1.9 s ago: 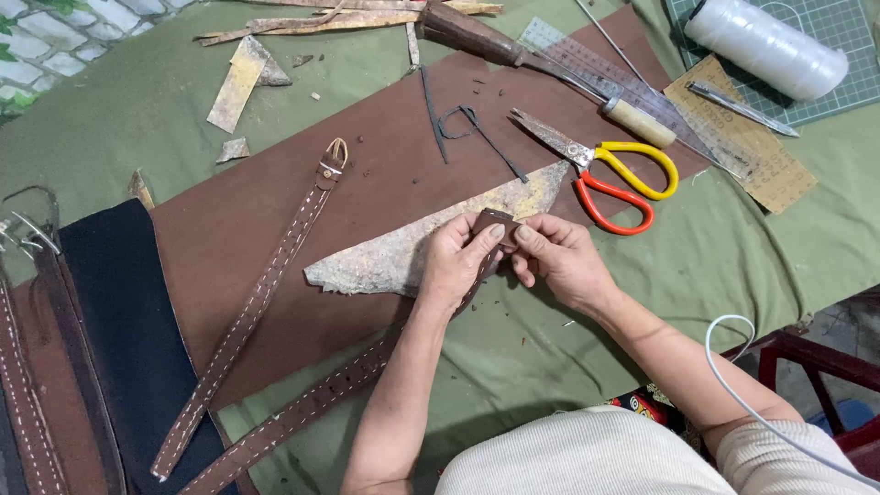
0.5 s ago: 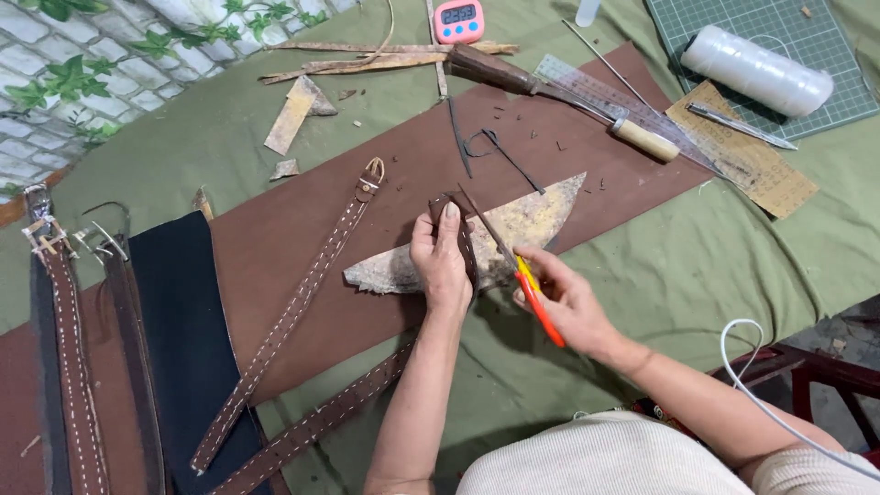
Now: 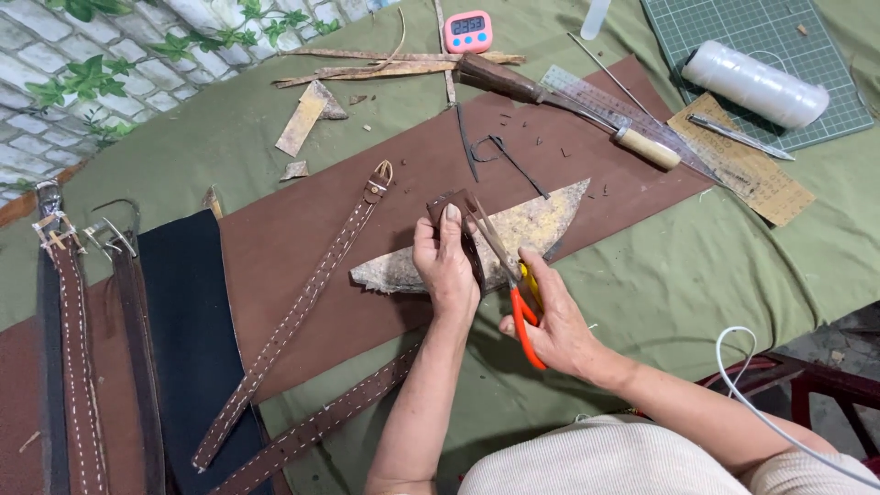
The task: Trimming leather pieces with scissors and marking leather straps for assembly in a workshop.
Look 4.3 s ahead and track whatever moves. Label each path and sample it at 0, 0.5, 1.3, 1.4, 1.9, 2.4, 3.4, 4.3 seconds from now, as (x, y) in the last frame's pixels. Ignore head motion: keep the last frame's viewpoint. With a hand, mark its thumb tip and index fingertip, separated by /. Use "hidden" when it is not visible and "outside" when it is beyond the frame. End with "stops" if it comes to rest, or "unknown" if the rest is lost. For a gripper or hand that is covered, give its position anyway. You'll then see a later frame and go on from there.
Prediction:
small brown leather loop piece: (452, 205) (462, 207) (467, 214) stops
left hand: (451, 203)/(455, 214) (460, 212)/(462, 219) (464, 220)/(462, 230) (464, 221)/(461, 230) (466, 222)/(462, 228) (469, 218)/(463, 226) (475, 222)/(470, 224) (477, 225)/(474, 234)
right hand: (496, 321)/(526, 245) (490, 314)/(520, 238) (487, 305)/(509, 241) (487, 306)/(508, 243) (488, 306)/(505, 249) stops

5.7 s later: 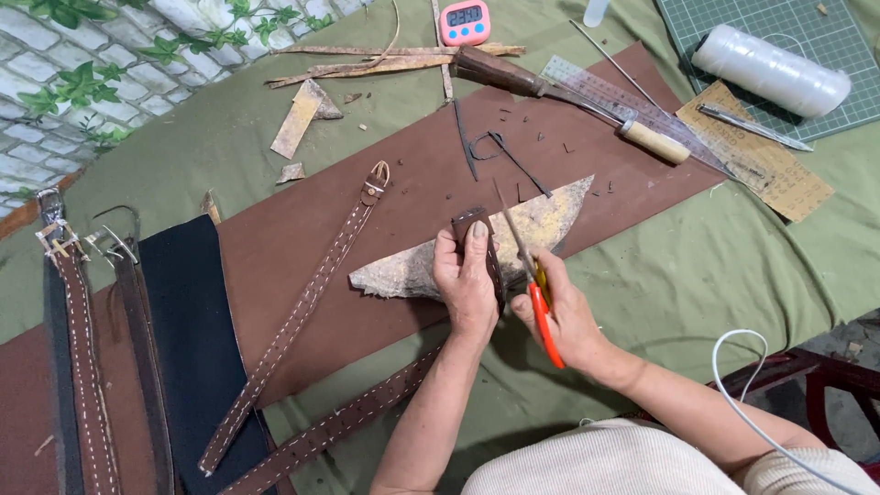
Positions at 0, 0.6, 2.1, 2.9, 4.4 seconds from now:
scissors with red and yellow handles: (531, 275) (520, 273) (590, 204) (644, 181) (644, 181)
long brown stitched leather strap with holes: (392, 388) (394, 387) (400, 390) (414, 375) (429, 362)
small brown leather loop piece: (470, 220) (472, 223) (490, 224) (540, 242) (547, 236)
left hand: (479, 220)/(477, 230) (486, 228)/(482, 239) (497, 227)/(492, 234) (553, 251)/(527, 230) (533, 244)/(526, 224)
right hand: (515, 297)/(531, 255) (497, 301)/(521, 247) (589, 233)/(604, 185) (547, 236)/(544, 236) (557, 236)/(550, 219)

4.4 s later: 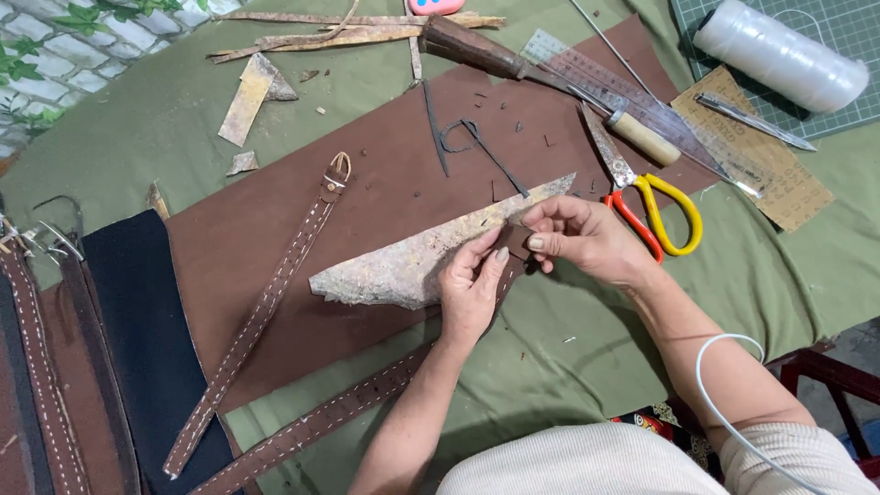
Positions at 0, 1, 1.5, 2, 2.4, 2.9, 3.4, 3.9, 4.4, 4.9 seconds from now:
left hand: (505, 251)/(498, 227) (502, 252)/(499, 230) (509, 255)/(499, 235) (508, 258)/(508, 245) (508, 257)/(511, 245) (515, 258)/(496, 226) (510, 256)/(497, 234) (509, 255)/(497, 233) (510, 260)/(493, 229) (511, 263)/(492, 223)

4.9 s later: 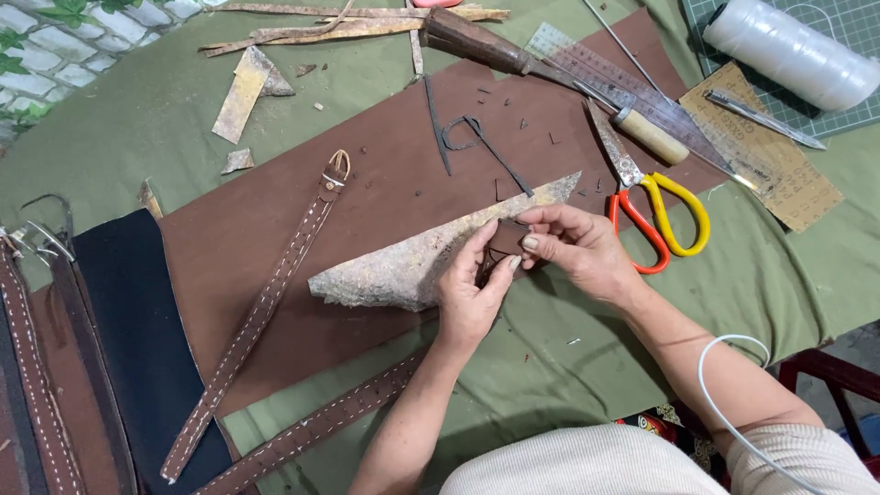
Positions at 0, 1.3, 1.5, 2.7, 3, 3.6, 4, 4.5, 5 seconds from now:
left hand: (512, 262)/(492, 221) (507, 255)/(496, 233) (513, 256)/(499, 236) (517, 257)/(505, 243) (517, 259)/(500, 244) (514, 258)/(499, 234) (504, 257)/(491, 233) stops

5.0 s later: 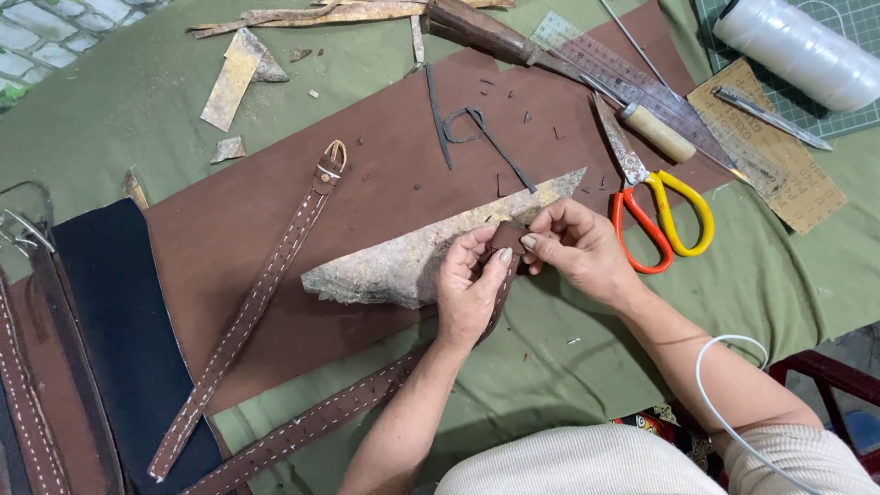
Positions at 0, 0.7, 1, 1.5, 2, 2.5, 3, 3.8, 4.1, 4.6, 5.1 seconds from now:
small brown leather loop piece: (510, 235) (506, 236) (512, 238) (509, 236) (516, 239) (520, 239) (523, 239) (550, 205) (538, 223) (537, 239) (546, 255)
left hand: (507, 252)/(491, 229) (504, 253)/(491, 228) (507, 254)/(493, 230) (506, 251)/(491, 228) (512, 255)/(498, 231) (516, 257)/(501, 235) (521, 258)/(504, 237) (520, 263)/(510, 241) (507, 263)/(501, 245) (499, 261)/(496, 251) (510, 272)/(509, 259)
right hand: (528, 242)/(531, 231) (525, 243)/(525, 230) (528, 242)/(531, 223) (526, 246)/(529, 233) (529, 246)/(532, 236) (535, 243)/(538, 234) (536, 243)/(540, 234) (559, 212)/(561, 179) (551, 230)/(547, 208) (545, 243)/(543, 232) (553, 255)/(543, 252)

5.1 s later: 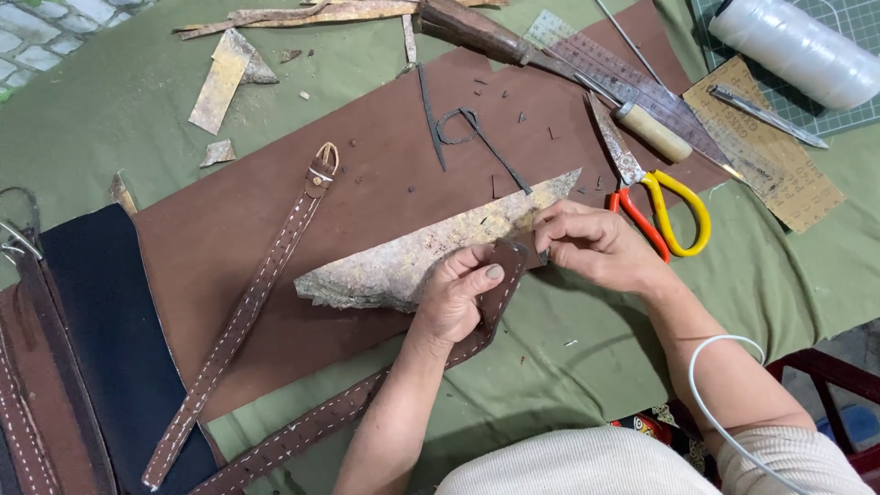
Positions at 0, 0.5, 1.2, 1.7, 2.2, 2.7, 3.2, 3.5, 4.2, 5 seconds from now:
long brown stitched leather strap with holes: (371, 392) (376, 390) (383, 383) (387, 381) (388, 380) (387, 383) (383, 388) stops
small brown leather loop piece: (538, 253) (529, 248) (542, 230) (532, 231) (529, 237) (521, 245) (520, 251) (516, 252) (518, 246) (479, 233)
left hand: (502, 270)/(500, 258) (511, 267)/(505, 254) (515, 268)/(505, 252) (520, 266)/(507, 242) (520, 266)/(500, 236) (516, 266)/(499, 234) (512, 265)/(498, 238) (507, 268)/(495, 238) (509, 266)/(497, 237) (504, 260)/(494, 248)
right hand: (544, 253)/(534, 250) (536, 266)/(521, 244) (558, 238)/(551, 238) (548, 238)/(548, 242) (547, 245)/(544, 247) (544, 251)/(536, 225) (544, 243)/(521, 228) (546, 245)/(519, 232) (533, 251)/(540, 239) (545, 244)/(541, 206)

